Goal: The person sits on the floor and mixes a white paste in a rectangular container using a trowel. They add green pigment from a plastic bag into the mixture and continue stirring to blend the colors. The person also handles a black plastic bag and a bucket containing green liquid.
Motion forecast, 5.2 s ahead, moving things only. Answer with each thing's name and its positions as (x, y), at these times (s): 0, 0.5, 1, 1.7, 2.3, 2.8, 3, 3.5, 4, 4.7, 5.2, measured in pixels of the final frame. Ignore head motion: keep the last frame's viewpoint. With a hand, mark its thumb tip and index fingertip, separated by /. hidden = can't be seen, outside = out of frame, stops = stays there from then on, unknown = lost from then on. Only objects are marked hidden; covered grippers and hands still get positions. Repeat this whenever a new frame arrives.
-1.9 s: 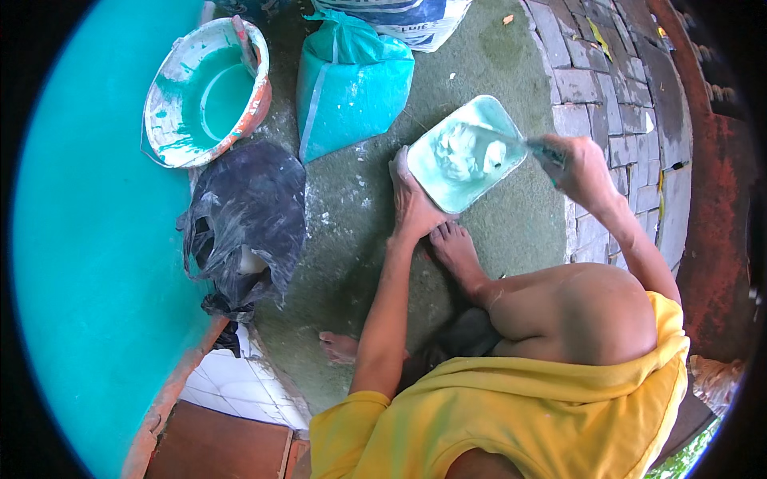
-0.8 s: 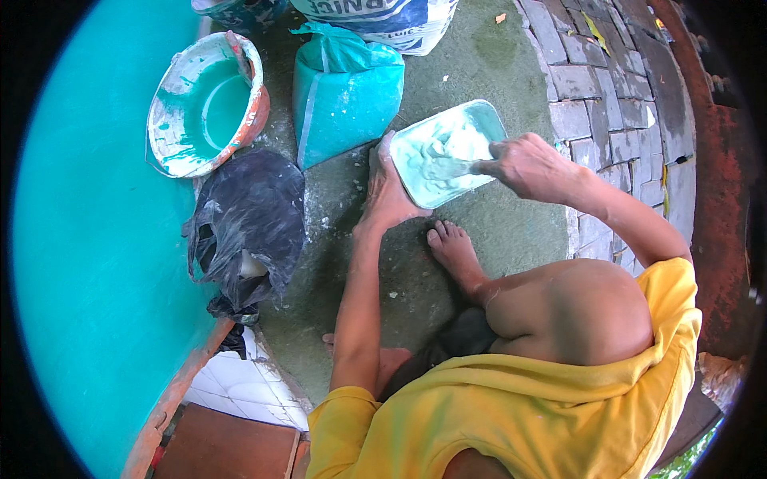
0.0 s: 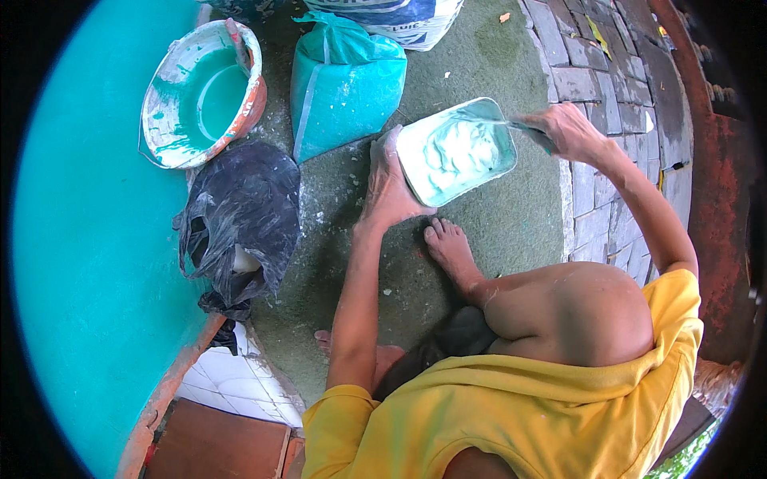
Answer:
rectangular mixing container: (457, 151) (461, 156) (456, 166) (448, 168) (448, 166) (444, 169) (441, 170) (440, 171) (440, 169) (443, 171) (446, 166)
small metal trowel: (508, 123) (525, 167) (498, 192) (509, 153) (480, 190) (502, 159) (492, 182) (488, 169) (461, 180) (473, 187) (486, 138)
left hand: (432, 204)/(393, 124) (452, 208)/(400, 133) (453, 215)/(393, 163) (443, 217)/(383, 160) (440, 218)/(383, 157) (434, 220)/(377, 154) (435, 220)/(373, 157) (429, 222)/(374, 162) (431, 221)/(372, 157) (432, 224)/(378, 160) (426, 220)/(383, 146)
right hand: (537, 136)/(515, 116) (537, 174)/(529, 168) (507, 197)/(501, 191) (528, 169)/(520, 155) (499, 203)/(488, 189) (521, 173)/(507, 157) (506, 191)/(494, 176) (505, 179)/(496, 167) (478, 198)/(463, 178) (490, 197)/(480, 184) (514, 150)/(489, 132)

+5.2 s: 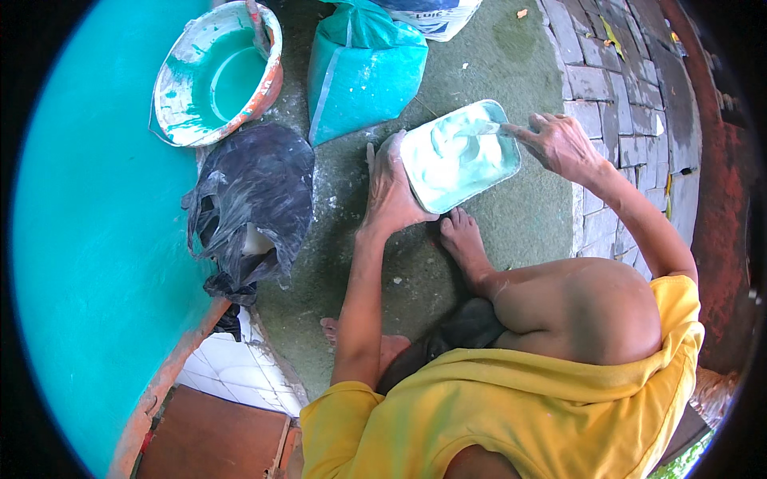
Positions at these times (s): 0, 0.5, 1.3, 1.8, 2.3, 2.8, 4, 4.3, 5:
small metal trowel: (501, 129) (525, 165) (499, 161) (469, 146) (523, 149) (519, 166) (482, 201) (493, 188) (511, 173)
left hand: (439, 209)/(399, 132) (440, 204)/(395, 125) (443, 211)/(393, 143) (433, 201)/(401, 118) (432, 200)/(391, 119) (444, 206)/(401, 125) (450, 216)/(399, 150) (453, 220)/(393, 165) (433, 215)/(381, 150)
right hand: (528, 143)/(504, 124) (531, 169)/(530, 164) (498, 161)/(502, 161) (499, 150)/(472, 138) (544, 154)/(546, 154) (526, 170)/(545, 177) (494, 204)/(489, 216) (518, 189)/(503, 199) (536, 184)/(523, 173)

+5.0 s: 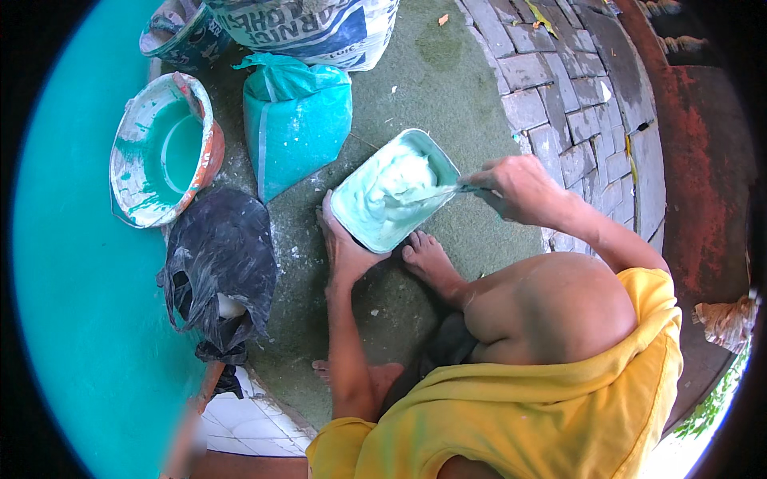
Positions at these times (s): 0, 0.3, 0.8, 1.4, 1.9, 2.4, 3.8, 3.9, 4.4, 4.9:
small metal trowel: (457, 188) (424, 174) (427, 153) (441, 161) (444, 209) (420, 192) (440, 209) (435, 192) (470, 176) (470, 176)
left hand: (392, 244)/(328, 194) (397, 242)/(335, 191) (397, 240)/(335, 191) (405, 235)/(341, 184) (413, 234)/(344, 185) (404, 238)/(341, 189) (394, 239)/(334, 184) (398, 241)/(336, 190) (293, 148)/(270, 128) (265, 103)/(260, 102)
right hand: (483, 193)/(469, 185) (441, 188)/(426, 176) (460, 162)/(443, 156) (464, 167)/(462, 163) (456, 202)/(477, 218) (425, 187)/(437, 194) (465, 204)/(465, 194) (461, 188)/(462, 182) (344, 88)/(352, 64) (291, 119)/(300, 67)

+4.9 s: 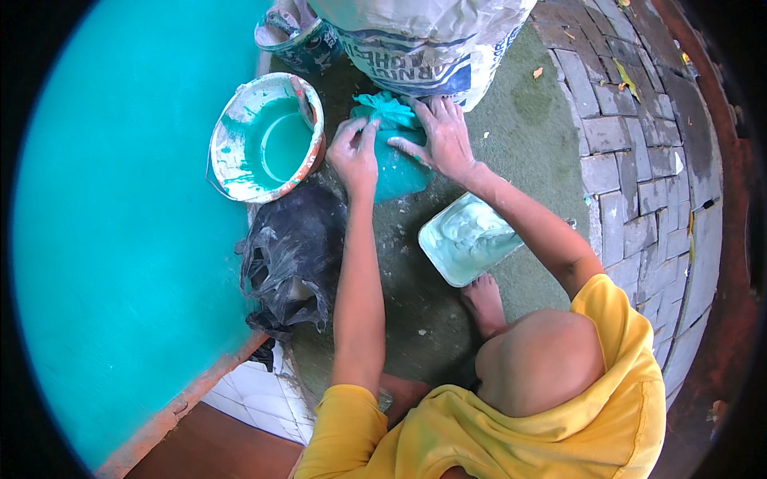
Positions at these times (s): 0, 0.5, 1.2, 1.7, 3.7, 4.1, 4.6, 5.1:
green plastic bag of pigment: (393, 151) (404, 151) (385, 165) (393, 159) (457, 347) stops
left hand: (374, 123)/(369, 120) (391, 167)/(388, 154) (398, 330)/(370, 299) (368, 227)/(359, 204) (440, 307)/(461, 307) (437, 292)/(450, 308) (438, 289)/(467, 298) (440, 292)/(482, 291)
right hand: (394, 143)/(410, 98) (382, 165)/(376, 133) (394, 144)/(386, 141) (382, 172)/(370, 160) (469, 291)/(466, 301) (463, 282)/(471, 297) (470, 279)/(474, 289) (466, 274)/(465, 283)

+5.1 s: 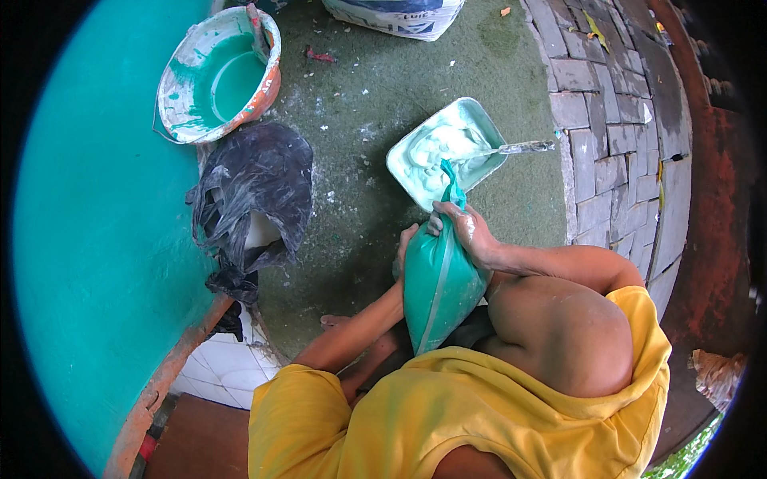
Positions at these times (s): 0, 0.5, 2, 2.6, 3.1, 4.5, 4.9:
green plastic bag of pigment: (442, 279) (447, 277) (430, 268) (426, 271) (426, 271) stops
left hand: (416, 224)/(461, 222) (420, 223)/(465, 221) (409, 213)/(445, 214) (438, 225)/(423, 206) (442, 204)/(429, 194) (431, 183)/(437, 185) (432, 181)/(436, 182)
right hand: (442, 205)/(441, 215) (439, 203)/(443, 212) (440, 211)/(442, 215) (432, 228)/(427, 211) (429, 230)/(430, 214) (433, 206)/(425, 222) (428, 207)/(425, 224)

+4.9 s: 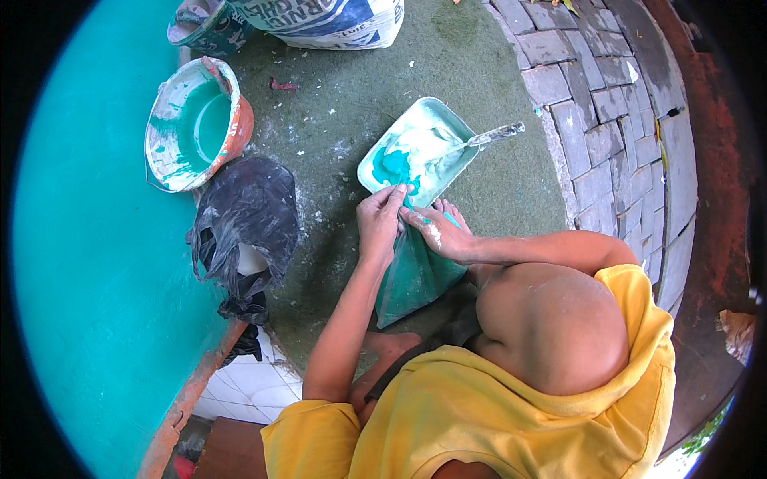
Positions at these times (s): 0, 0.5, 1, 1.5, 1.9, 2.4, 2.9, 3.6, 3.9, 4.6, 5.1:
green plastic bag of pigment: (416, 271) (416, 270) (411, 269) (399, 279) (377, 279) (314, 257) (324, 247) (326, 230) (329, 224) stops
small red tie string: (283, 85) (283, 85) (283, 85) (283, 85) (283, 85) (283, 85) (283, 85) (283, 85) (290, 80) (319, 197) (315, 190)
left hand: (403, 188)/(410, 187) (404, 188)/(411, 187) (401, 197)/(403, 195) (416, 294)/(383, 236) (385, 318)/(359, 269) (301, 281)/(235, 232) (343, 244)/(285, 221) (324, 215)/(324, 214) (337, 218)/(334, 210) (329, 215)/(330, 206) (323, 214)/(326, 197)
right hand: (404, 214)/(409, 230) (404, 216)/(408, 229) (408, 219)/(408, 232) (383, 273)/(385, 274) (363, 345)/(359, 334) (315, 283)/(316, 275) (310, 233)/(297, 224) (290, 96)/(289, 81) (300, 88)/(304, 79) (331, 193)/(324, 190) (337, 184)/(333, 174)

